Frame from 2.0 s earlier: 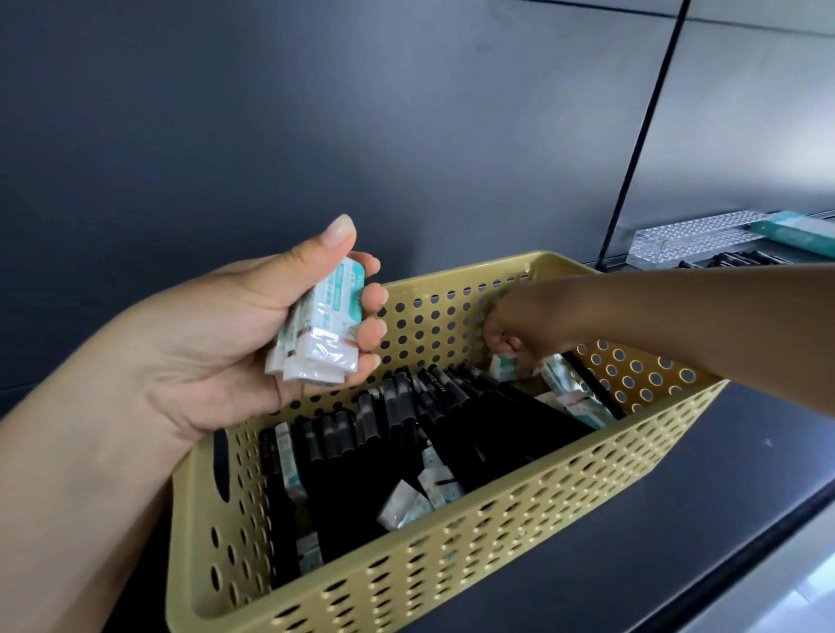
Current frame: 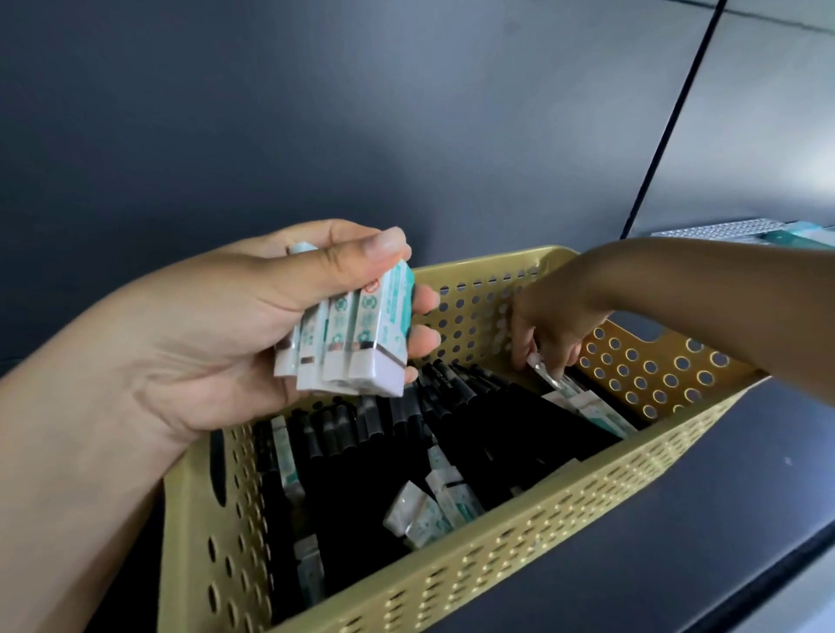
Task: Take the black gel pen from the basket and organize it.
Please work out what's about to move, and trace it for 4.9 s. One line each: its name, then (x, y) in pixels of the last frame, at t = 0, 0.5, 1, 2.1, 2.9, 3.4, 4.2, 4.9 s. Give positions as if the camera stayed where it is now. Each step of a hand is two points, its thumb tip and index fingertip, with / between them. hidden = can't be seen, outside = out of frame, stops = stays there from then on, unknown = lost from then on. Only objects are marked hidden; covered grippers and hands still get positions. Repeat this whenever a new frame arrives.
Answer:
stack of white and teal erasers: hidden hidden (337, 299) (328, 258) (340, 315) (315, 280) (287, 233) (293, 246)
white and teal eraser: (548, 373) (533, 338) (512, 290) (360, 228) (382, 323) (356, 270) hidden hidden
white and teal eraser: (417, 517) (417, 517) (417, 517) (417, 517) (417, 517) (430, 421) (318, 194) (330, 218)
white and teal eraser: (454, 496) (454, 496) (454, 496) (454, 496) (454, 496) (454, 496) (454, 496) (438, 505)

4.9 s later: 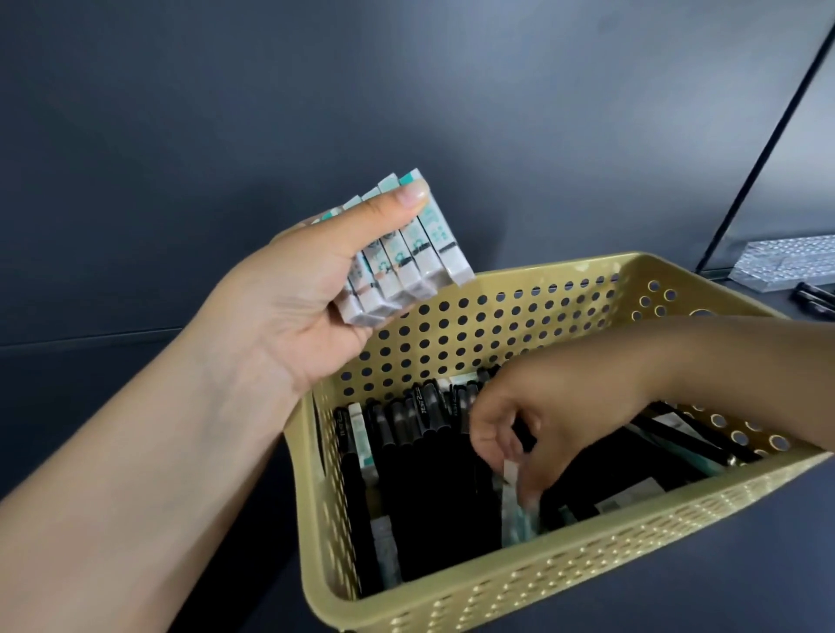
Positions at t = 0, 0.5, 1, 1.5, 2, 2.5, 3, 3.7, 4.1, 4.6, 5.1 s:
stack of white and teal erasers: (395, 251) (414, 219) hidden hidden outside outside outside outside outside outside outside
white and teal eraser: (437, 227) (458, 211) hidden hidden hidden hidden hidden hidden hidden hidden hidden
white and teal eraser: (518, 506) (508, 150) hidden hidden hidden hidden hidden hidden hidden hidden hidden
left hand: (432, 206)/(428, 215) (448, 193)/(452, 206) unknown
right hand: (513, 510)/(497, 473) (503, 173)/(516, 147) unknown

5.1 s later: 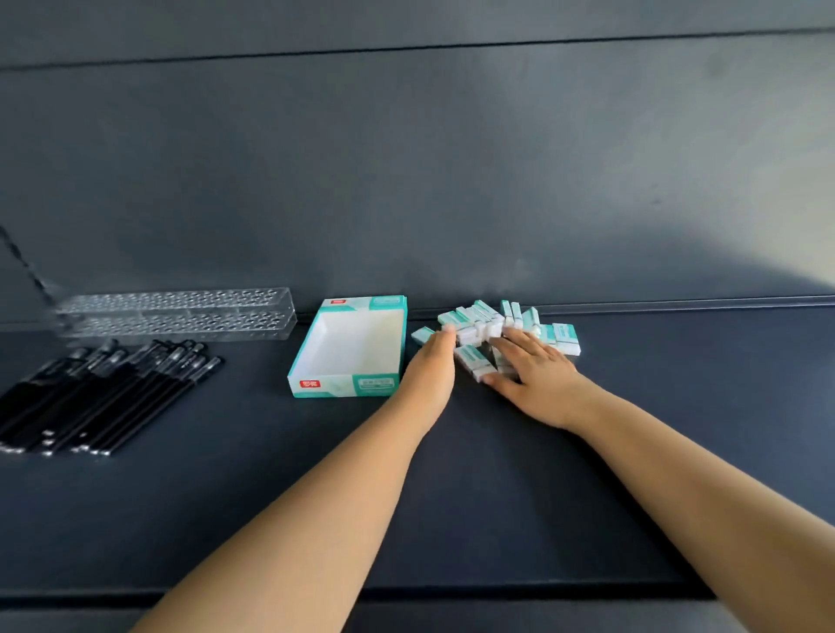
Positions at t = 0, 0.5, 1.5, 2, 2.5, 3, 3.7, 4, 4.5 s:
stack of white and teal erasers: (483, 326) (279, 433) hidden hidden hidden hidden hidden hidden hidden
left hand: (459, 320)/(463, 328) outside outside outside outside outside outside outside outside
right hand: (481, 370)/(485, 327) outside outside outside outside outside outside outside outside

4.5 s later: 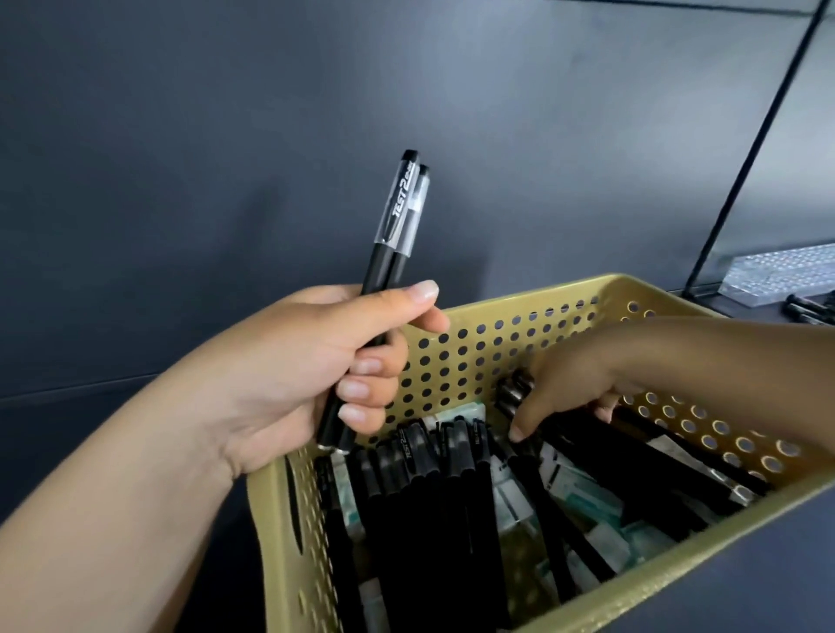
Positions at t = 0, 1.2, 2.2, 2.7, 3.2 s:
bunch of black gel pens: (376, 303) (364, 293) (414, 231) (376, 297) (365, 293)
left hand: (441, 304)/(460, 342) (437, 319)/(465, 319) (465, 279)/(485, 330) (452, 321)/(457, 320) (435, 311)/(416, 318)
right hand: (509, 437)/(523, 406) (313, 208)/(294, 214) (374, 131)/(369, 116) (313, 221)/(310, 236) (492, 440)/(530, 433)

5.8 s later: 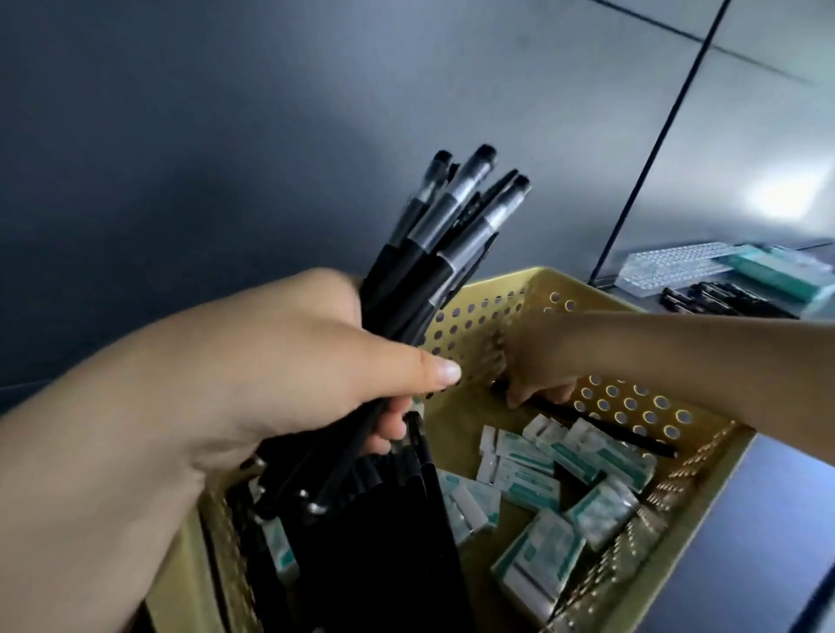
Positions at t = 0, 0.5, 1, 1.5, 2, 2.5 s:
bunch of black gel pens: hidden hidden (311, 213) (295, 211) (295, 214) (280, 215)
black gel pen: hidden (524, 354) (347, 227) (316, 227) (317, 232) (303, 228)
handful of black gel pens: (404, 535) (404, 535) (404, 535) (406, 550) (488, 467) (471, 483)

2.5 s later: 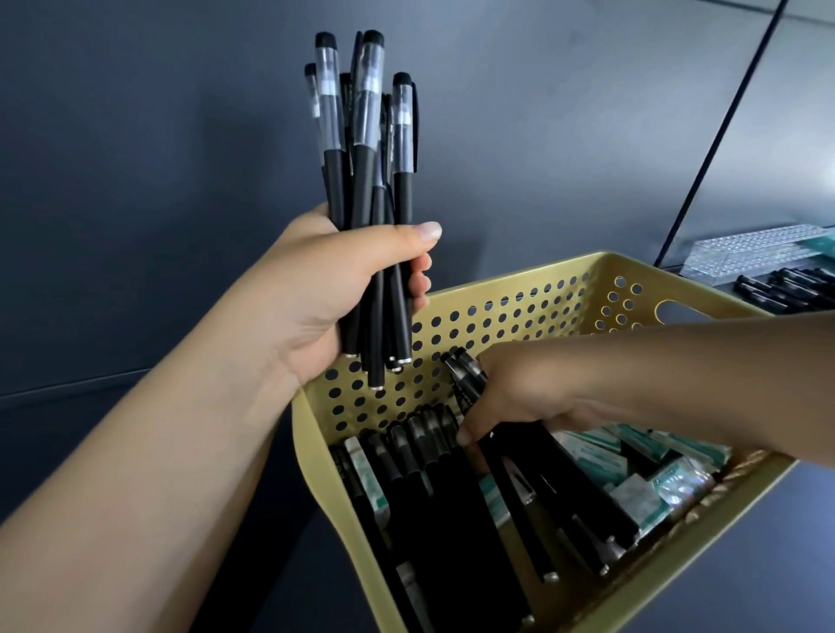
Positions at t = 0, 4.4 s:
bunch of black gel pens: (368, 211) outside
left hand: (444, 233)/(422, 240) outside
right hand: (462, 441)/(464, 442) outside

